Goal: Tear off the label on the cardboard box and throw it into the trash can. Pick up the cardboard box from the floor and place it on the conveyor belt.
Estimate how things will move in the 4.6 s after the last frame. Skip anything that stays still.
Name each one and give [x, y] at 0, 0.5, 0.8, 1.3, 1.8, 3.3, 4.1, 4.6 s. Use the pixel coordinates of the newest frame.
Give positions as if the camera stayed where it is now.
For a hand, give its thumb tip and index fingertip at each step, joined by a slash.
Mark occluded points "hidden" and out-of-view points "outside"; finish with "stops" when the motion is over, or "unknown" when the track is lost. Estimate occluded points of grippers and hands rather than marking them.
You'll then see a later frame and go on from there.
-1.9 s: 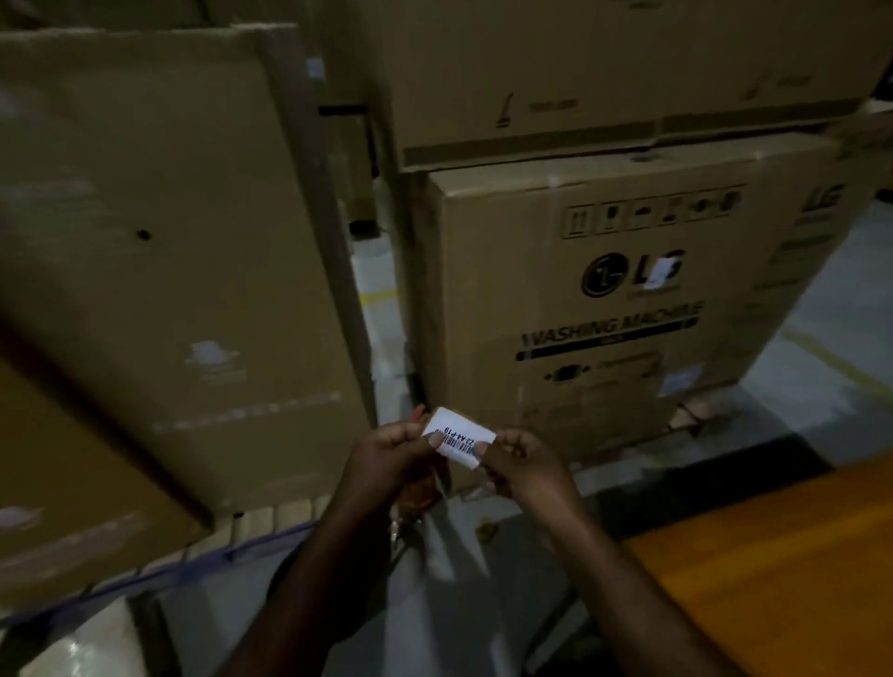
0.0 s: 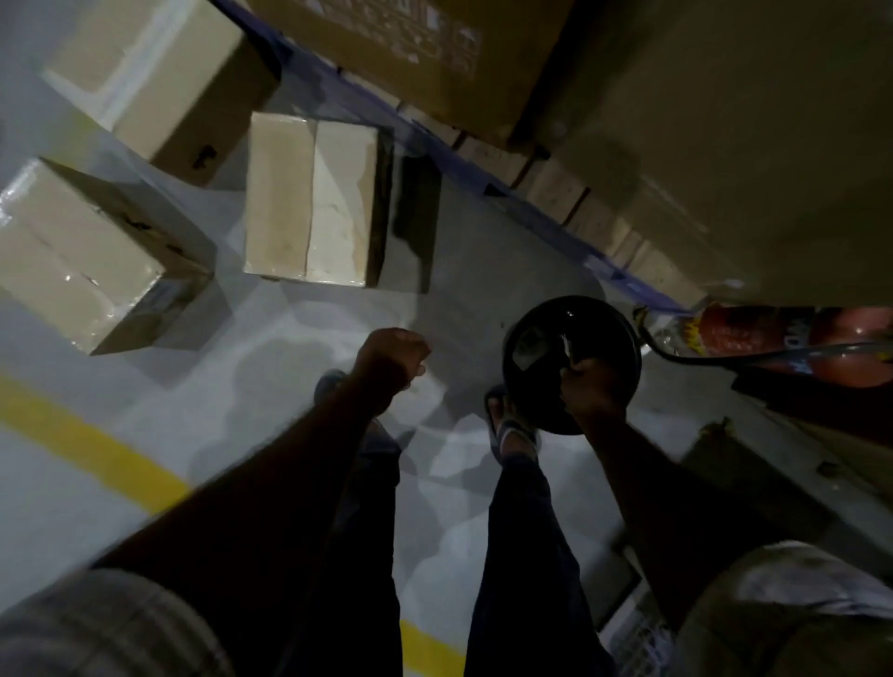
small white barcode label: [568, 350] [518, 335] [518, 335] hidden hidden hidden hidden hidden
PICO cardboard box with pale stripe: [318, 201] [318, 201] [318, 201] [307, 197] [276, 188] hidden hidden hidden
left hand: [421, 348]/[421, 347] [322, 320]/[333, 324] [313, 288]/[325, 295] [267, 259]/[249, 261] [198, 148]/[207, 163] unknown
right hand: [557, 374]/[557, 382] [552, 379]/[550, 375] [441, 329]/[441, 336] [351, 275]/[364, 285] [334, 171]/[331, 176] unknown

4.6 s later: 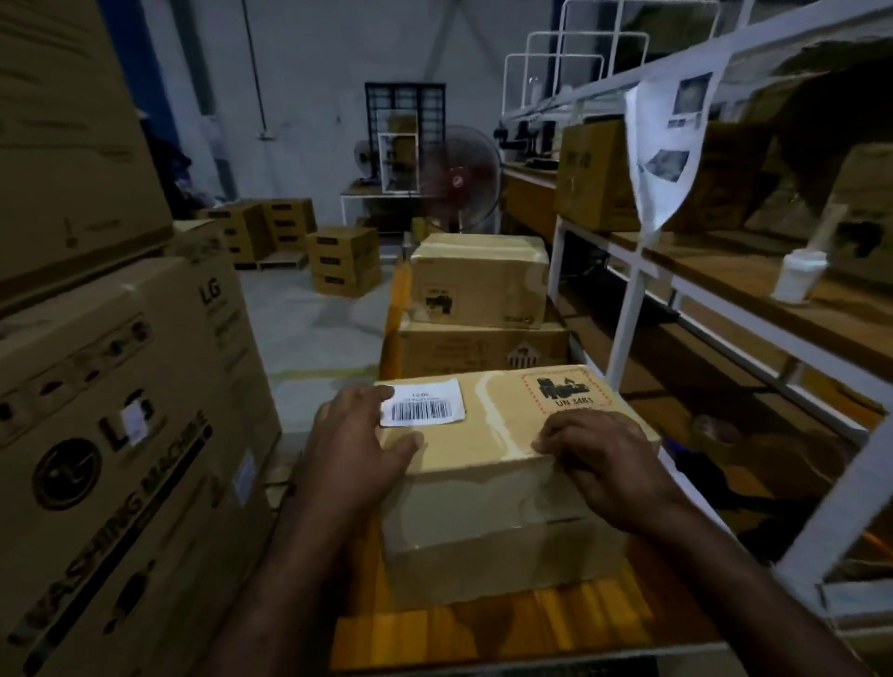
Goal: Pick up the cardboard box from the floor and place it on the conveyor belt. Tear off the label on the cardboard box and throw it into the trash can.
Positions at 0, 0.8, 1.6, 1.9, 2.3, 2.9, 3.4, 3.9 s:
PICO cardboard box with pale stripe: [505, 477] [510, 432] [519, 421] stops
white barcode label marked 50/21: [421, 403] [440, 399] [434, 399] [429, 399] [426, 399] [425, 394] [430, 356] [417, 322]
left hand: [417, 427]/[392, 384] [430, 375]/[412, 391] [434, 385]/[440, 375] [435, 392]/[442, 380] [429, 393]/[432, 389] [426, 389]/[439, 374] [418, 354]/[421, 353] [404, 326]/[411, 324]
right hand: [561, 468]/[533, 447] [455, 374]/[455, 375] [450, 377]/[463, 390] [450, 371]/[464, 384] [446, 372]/[456, 384] [438, 377]/[452, 397] [464, 343]/[458, 368] [424, 385]/[425, 389]

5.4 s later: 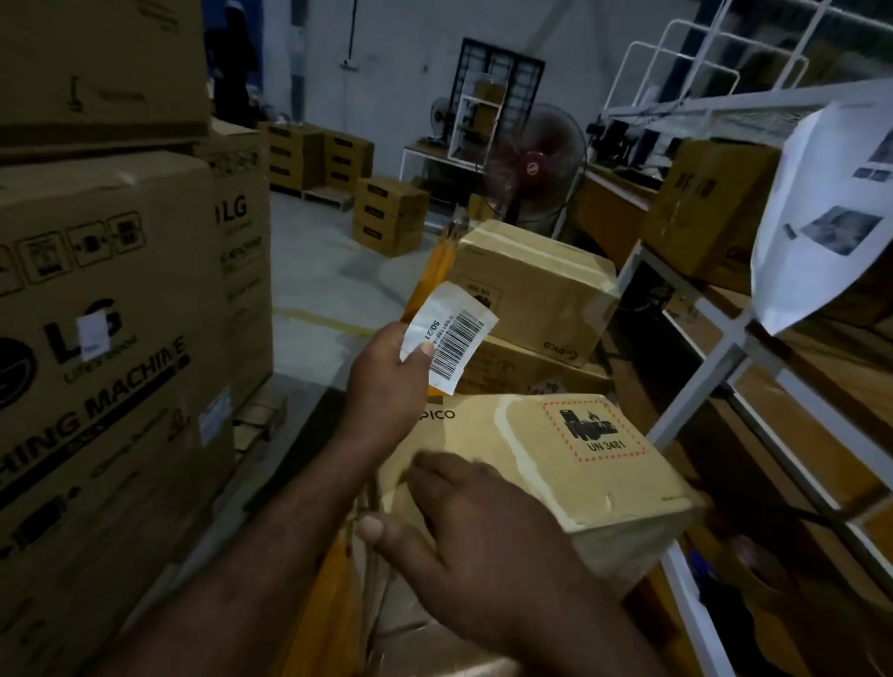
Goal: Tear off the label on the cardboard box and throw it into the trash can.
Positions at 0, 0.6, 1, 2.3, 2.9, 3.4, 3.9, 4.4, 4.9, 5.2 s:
PICO cardboard box with pale stripe: [530, 516] [530, 516] [530, 516] [634, 174] [606, 196] [604, 222] hidden hidden hidden hidden
white barcode label marked 50/21: [449, 336] [455, 344] [448, 335] [522, 78] [541, 241] [428, 321] [84, 593] hidden hidden hidden
left hand: [425, 340]/[432, 333] [427, 345]/[435, 339] [425, 341]/[435, 333] [502, 103]/[510, 75] [522, 242]/[530, 237] [395, 315]/[397, 302] outside unknown
right hand: [360, 524]/[392, 476] [347, 486]/[387, 477] [429, 515]/[470, 524] [687, 228]/[742, 219] [616, 230]/[641, 220] [456, 307]/[454, 311] [142, 534]/[157, 506] unknown

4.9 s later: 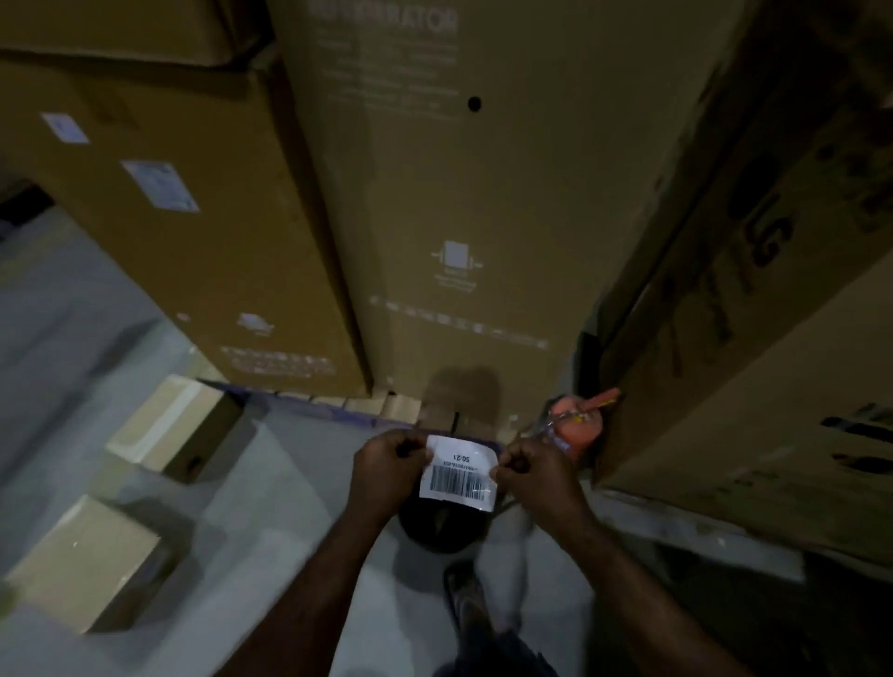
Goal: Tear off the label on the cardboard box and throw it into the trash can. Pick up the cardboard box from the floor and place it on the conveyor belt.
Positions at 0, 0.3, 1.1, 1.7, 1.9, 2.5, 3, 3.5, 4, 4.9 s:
white barcode label marked 50/21: [459, 473] [437, 449] [431, 484] hidden hidden hidden hidden hidden hidden hidden
PICO cardboard box with clear tape: [91, 564] [91, 564] [91, 564] [91, 564] [91, 564] [91, 564] [91, 564] [97, 555] [6, 537] outside
left hand: [434, 456]/[433, 449] [409, 439]/[416, 437] [403, 473]/[408, 480] [336, 467]/[342, 466] [232, 488]/[240, 489] outside outside [57, 577]/[46, 613] outside outside
right hand: [491, 478]/[501, 475] [463, 453]/[466, 444] [441, 473]/[441, 475] [377, 473]/[380, 474] [291, 476]/[290, 468] outside outside/[8, 504] [113, 536]/[132, 523] outside/[3, 475] outside

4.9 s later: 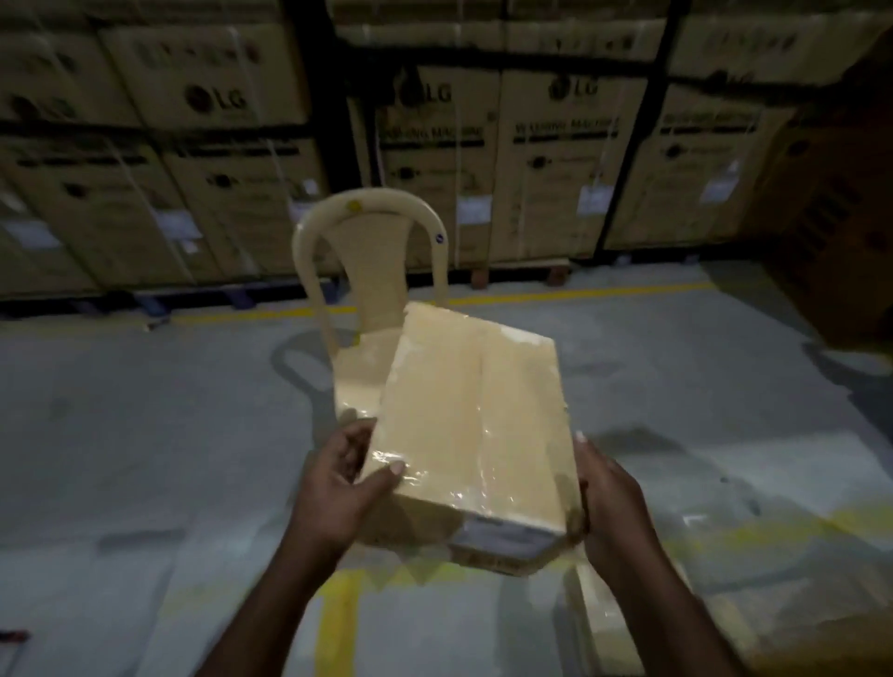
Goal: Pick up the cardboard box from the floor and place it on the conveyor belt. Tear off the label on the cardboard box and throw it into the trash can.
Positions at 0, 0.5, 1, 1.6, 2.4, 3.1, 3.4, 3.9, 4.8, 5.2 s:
PICO cardboard box with clear tape: [472, 436] [439, 411] [178, 592] hidden hidden hidden hidden hidden hidden hidden
white barcode label marked 50/9: hidden [369, 445] outside hidden hidden hidden hidden hidden hidden hidden
left hand: [405, 476]/[388, 436] [476, 578]/[441, 518] outside unknown
right hand: [571, 438]/[555, 446] [527, 435]/[508, 446] [264, 673]/[331, 519] unknown

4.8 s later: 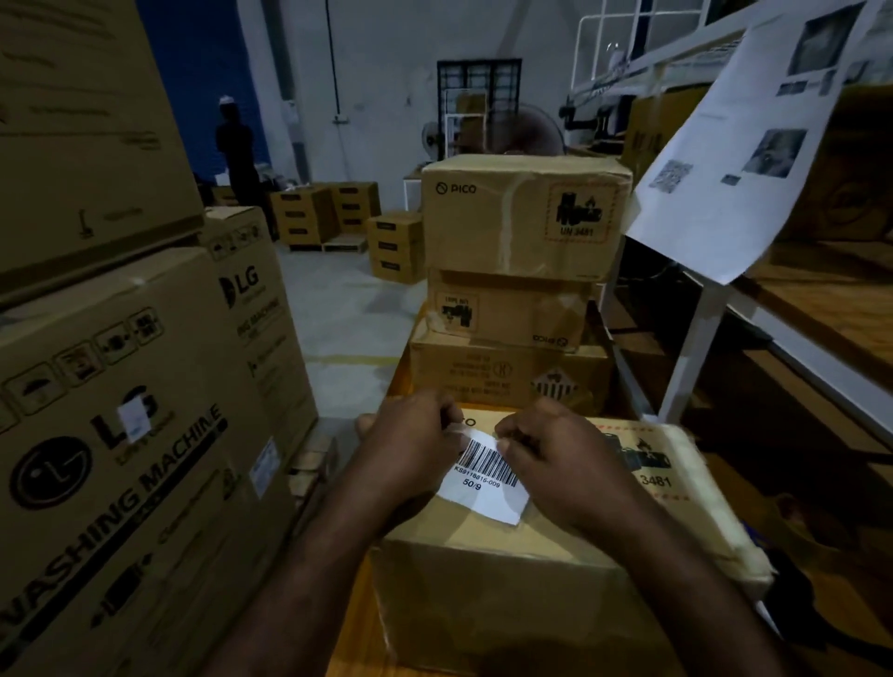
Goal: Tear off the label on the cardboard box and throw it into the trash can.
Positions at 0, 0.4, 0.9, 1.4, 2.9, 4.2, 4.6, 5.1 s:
white barcode label marked 50/9: [483, 475] [479, 470] [485, 468] [491, 475] [486, 462] [477, 316] [473, 348] [472, 352]
left hand: [469, 425]/[462, 422] [452, 427]/[464, 393] [454, 429]/[455, 390] [458, 447]/[469, 408] [477, 464]/[480, 454] [470, 345]/[476, 348] [465, 373]/[481, 371] [464, 370]/[475, 372]
right hand: [500, 431]/[493, 423] [477, 442]/[479, 434] [477, 448]/[482, 438] [462, 460]/[462, 449] [495, 452]/[478, 420] [509, 455]/[520, 450] [473, 412]/[476, 404] [439, 473]/[453, 455]

